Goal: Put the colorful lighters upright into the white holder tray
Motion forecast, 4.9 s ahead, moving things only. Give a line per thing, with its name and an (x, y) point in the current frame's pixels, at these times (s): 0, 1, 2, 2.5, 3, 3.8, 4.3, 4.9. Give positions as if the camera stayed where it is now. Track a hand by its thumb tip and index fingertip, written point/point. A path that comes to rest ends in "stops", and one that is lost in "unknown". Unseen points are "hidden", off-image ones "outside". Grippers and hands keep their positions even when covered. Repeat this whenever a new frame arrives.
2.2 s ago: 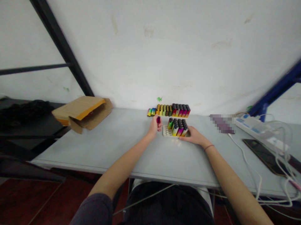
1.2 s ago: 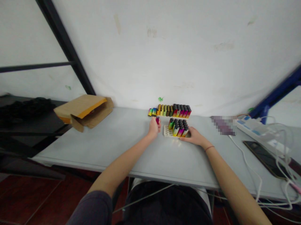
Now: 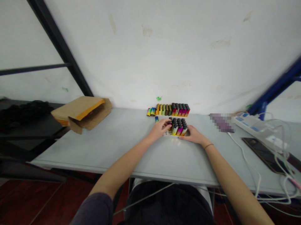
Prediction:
blue and yellow lighter: (157, 119) (156, 120) (153, 119) (154, 118) (153, 119) (168, 123) stops
left hand: (171, 125)/(171, 122) (156, 121)/(156, 119) (151, 113)/(154, 121) (151, 113)/(155, 121) (151, 113)/(155, 120) (168, 123)/(169, 123) (169, 125)/(171, 121) (149, 116)/(150, 110)

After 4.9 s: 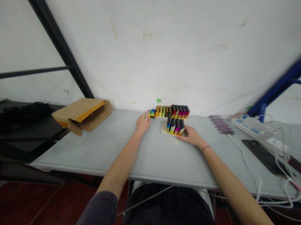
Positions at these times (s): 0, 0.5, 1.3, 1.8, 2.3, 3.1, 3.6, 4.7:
green and yellow lighter: (149, 114) (148, 120) (152, 121) (152, 120) (152, 120) (152, 121) (154, 120) (169, 129)
left hand: (150, 118)/(150, 112) (149, 119)/(148, 118) (153, 113)/(155, 117) (150, 113)/(152, 120) (150, 114)/(153, 120) (153, 114)/(154, 120) (155, 113)/(155, 117) (163, 120)/(164, 118)

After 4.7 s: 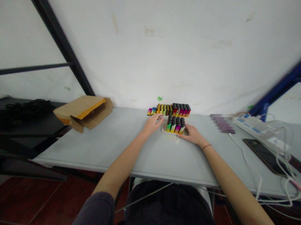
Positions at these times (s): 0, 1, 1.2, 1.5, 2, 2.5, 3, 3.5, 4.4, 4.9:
magenta and yellow lighter: (150, 111) (149, 116) (149, 108) (156, 116) (157, 120) (155, 121) (156, 122) (158, 118) (165, 120) (166, 122)
left hand: (163, 119)/(164, 117) (147, 117)/(146, 113) (150, 110)/(151, 108) (154, 108)/(158, 112) (153, 112)/(157, 121) (153, 116)/(156, 122) (155, 116)/(157, 122) (160, 117)/(161, 116) (168, 123)/(167, 119) (168, 124)/(168, 116)

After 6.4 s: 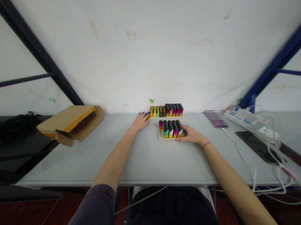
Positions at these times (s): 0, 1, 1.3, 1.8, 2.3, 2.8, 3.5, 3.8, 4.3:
blue and yellow lighter: (140, 114) (141, 120) (142, 122) (141, 121) (136, 118) (141, 121) (142, 122) (142, 123) (155, 124)
red and yellow lighter: (143, 114) (142, 121) (143, 124) stops
blue and yellow lighter: (146, 115) (147, 122) stops
blue and yellow lighter: (149, 114) (150, 121) (151, 124) stops
left hand: (148, 120)/(149, 115) (152, 122)/(151, 119) (141, 119)/(142, 116) (142, 121)/(139, 121) (138, 118)/(139, 119) (137, 112)/(142, 121) (141, 117)/(142, 123) (141, 116)/(143, 124) (158, 122)/(158, 122)

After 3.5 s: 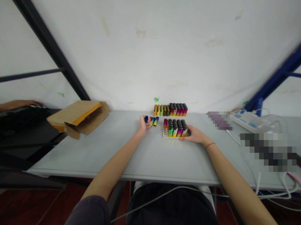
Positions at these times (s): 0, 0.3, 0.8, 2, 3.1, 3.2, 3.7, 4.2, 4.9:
blue and yellow lighter: (146, 120) (146, 121) (159, 122) (165, 125) stops
red and yellow lighter: (151, 119) (151, 119) (151, 119) (146, 121) (145, 120) (145, 119) (148, 120) (148, 121) (161, 122)
left hand: (145, 114)/(147, 121) (145, 114)/(147, 121) (163, 120)/(162, 120) (148, 120)/(148, 121) (142, 110)/(146, 119) (142, 111)/(146, 120) (147, 115)/(148, 122) (148, 114)/(148, 123) (163, 122)/(162, 121)

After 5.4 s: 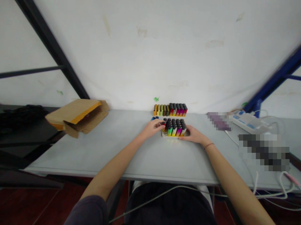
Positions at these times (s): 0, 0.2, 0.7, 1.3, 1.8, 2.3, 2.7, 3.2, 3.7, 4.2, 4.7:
left hand: (165, 127)/(165, 124) (165, 126)/(165, 123) (167, 127)/(167, 124) (156, 118)/(157, 116) (152, 123)/(150, 122) (148, 118)/(149, 117) (155, 118)/(155, 117) (149, 114)/(153, 121) (148, 116)/(149, 123) (148, 116)/(149, 122) (154, 117)/(154, 117)

